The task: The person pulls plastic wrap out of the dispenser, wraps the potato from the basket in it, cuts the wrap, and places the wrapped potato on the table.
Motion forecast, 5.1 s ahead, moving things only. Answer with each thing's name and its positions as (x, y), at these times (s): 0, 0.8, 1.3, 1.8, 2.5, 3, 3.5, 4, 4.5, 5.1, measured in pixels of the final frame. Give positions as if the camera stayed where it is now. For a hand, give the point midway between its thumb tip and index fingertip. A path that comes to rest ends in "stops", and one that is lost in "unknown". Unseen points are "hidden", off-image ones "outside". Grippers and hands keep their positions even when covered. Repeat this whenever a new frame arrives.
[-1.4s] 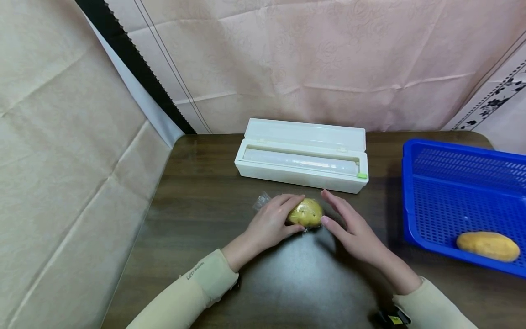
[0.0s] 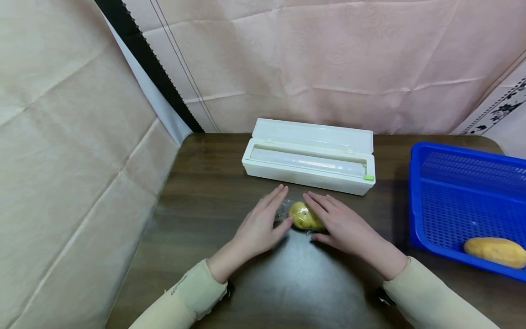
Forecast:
yellow-green potato in plastic wrap: (307, 216) (308, 215) (311, 211) (310, 207) (308, 201) (308, 199) (310, 199) (323, 223) (359, 251) (382, 259)
left hand: (288, 202) (295, 203) (301, 199) (292, 192) (287, 184) (288, 185) (293, 186) (293, 191) (291, 201) (283, 208)
right hand: (306, 217) (306, 215) (308, 213) (307, 208) (306, 202) (307, 199) (308, 199) (319, 221) (356, 249) (380, 256)

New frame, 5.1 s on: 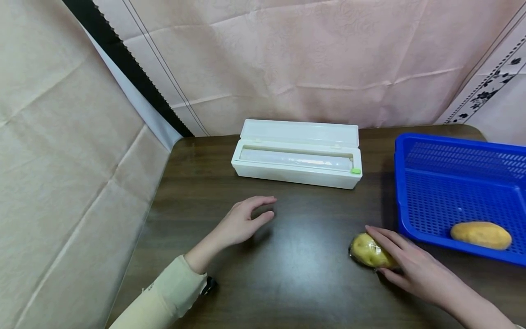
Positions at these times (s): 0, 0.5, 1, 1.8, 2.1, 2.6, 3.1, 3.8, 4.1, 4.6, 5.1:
left hand: (273, 206) (274, 208) (270, 203) (259, 166) (258, 160) (259, 159) (256, 163) stops
right hand: (371, 248) (365, 249) (357, 246) (315, 198) (308, 182) (311, 168) (316, 175) (318, 177) (319, 177) (320, 171) (322, 160)

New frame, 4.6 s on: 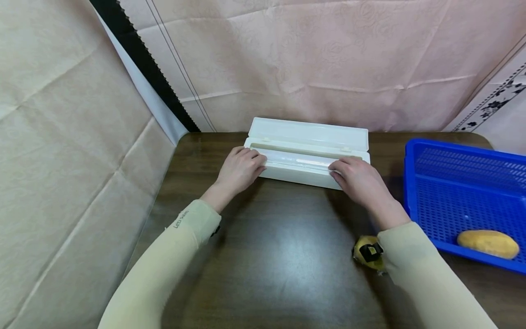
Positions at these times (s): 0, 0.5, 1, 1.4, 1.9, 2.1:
clear plastic wrap sheet: (298, 164) (298, 161) (300, 153) (301, 149) (303, 141) (303, 137)
left hand: (262, 165) (261, 161) (260, 149) (262, 139) (260, 125) (258, 118)
right hand: (329, 172) (331, 161) (333, 153) (335, 145) (341, 125) (343, 115)

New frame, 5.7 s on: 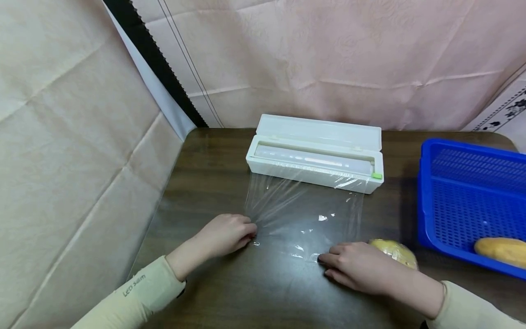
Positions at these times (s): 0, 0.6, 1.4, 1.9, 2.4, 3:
right hand: (321, 268) (325, 272) (342, 274) (356, 264) (364, 254) (393, 227)

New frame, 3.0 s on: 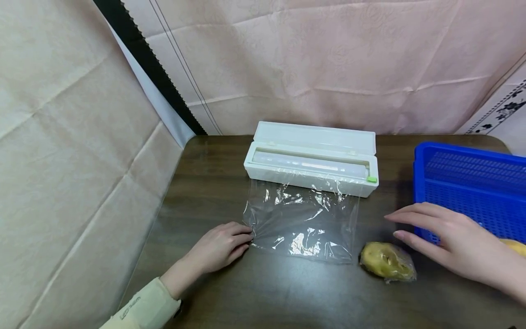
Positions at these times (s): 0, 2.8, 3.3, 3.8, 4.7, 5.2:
golden-brown potato: (513, 247) hidden hidden (489, 204) (362, 190) (303, 202)

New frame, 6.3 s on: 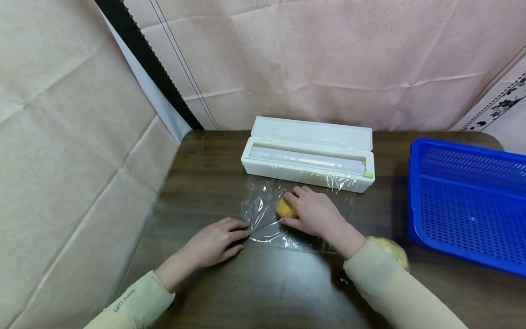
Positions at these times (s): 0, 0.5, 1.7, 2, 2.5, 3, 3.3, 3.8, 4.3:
right hand: (280, 210) (278, 210) (281, 202) (282, 204) (287, 210) (301, 232) (295, 230) (302, 237) (322, 249)

